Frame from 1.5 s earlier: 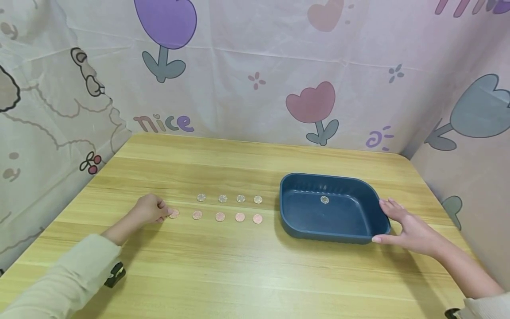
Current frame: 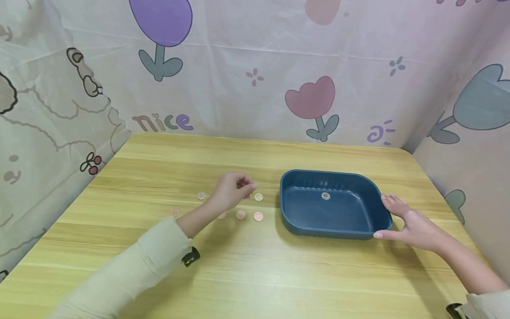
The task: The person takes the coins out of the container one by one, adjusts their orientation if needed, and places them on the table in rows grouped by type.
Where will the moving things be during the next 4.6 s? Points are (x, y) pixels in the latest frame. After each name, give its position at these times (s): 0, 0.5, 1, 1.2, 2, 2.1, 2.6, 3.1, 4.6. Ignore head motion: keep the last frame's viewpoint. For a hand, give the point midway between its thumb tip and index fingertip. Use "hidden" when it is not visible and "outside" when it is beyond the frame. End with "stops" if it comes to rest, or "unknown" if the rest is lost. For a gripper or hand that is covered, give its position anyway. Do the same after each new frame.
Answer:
silver coin: (326, 196) (326, 196) (326, 196) (326, 196) (325, 197) (326, 197) (326, 203) (327, 206) (274, 187)
left hand: (250, 190) (286, 190) (307, 190) (313, 188) (324, 194) (324, 196) (324, 205) (321, 204) (266, 188)

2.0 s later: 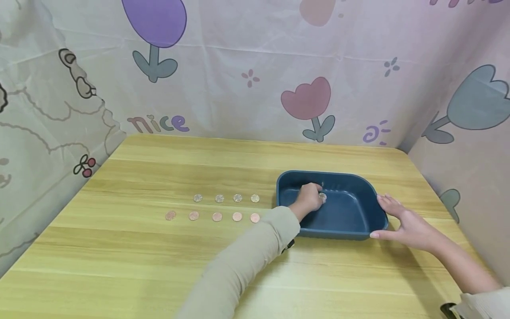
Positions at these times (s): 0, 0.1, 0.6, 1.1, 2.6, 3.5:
silver coin: (322, 198) (322, 198) (323, 204) (324, 207) (271, 188) (197, 193)
left hand: (321, 194) (321, 197) (320, 205) (318, 205) (262, 189) (186, 195)

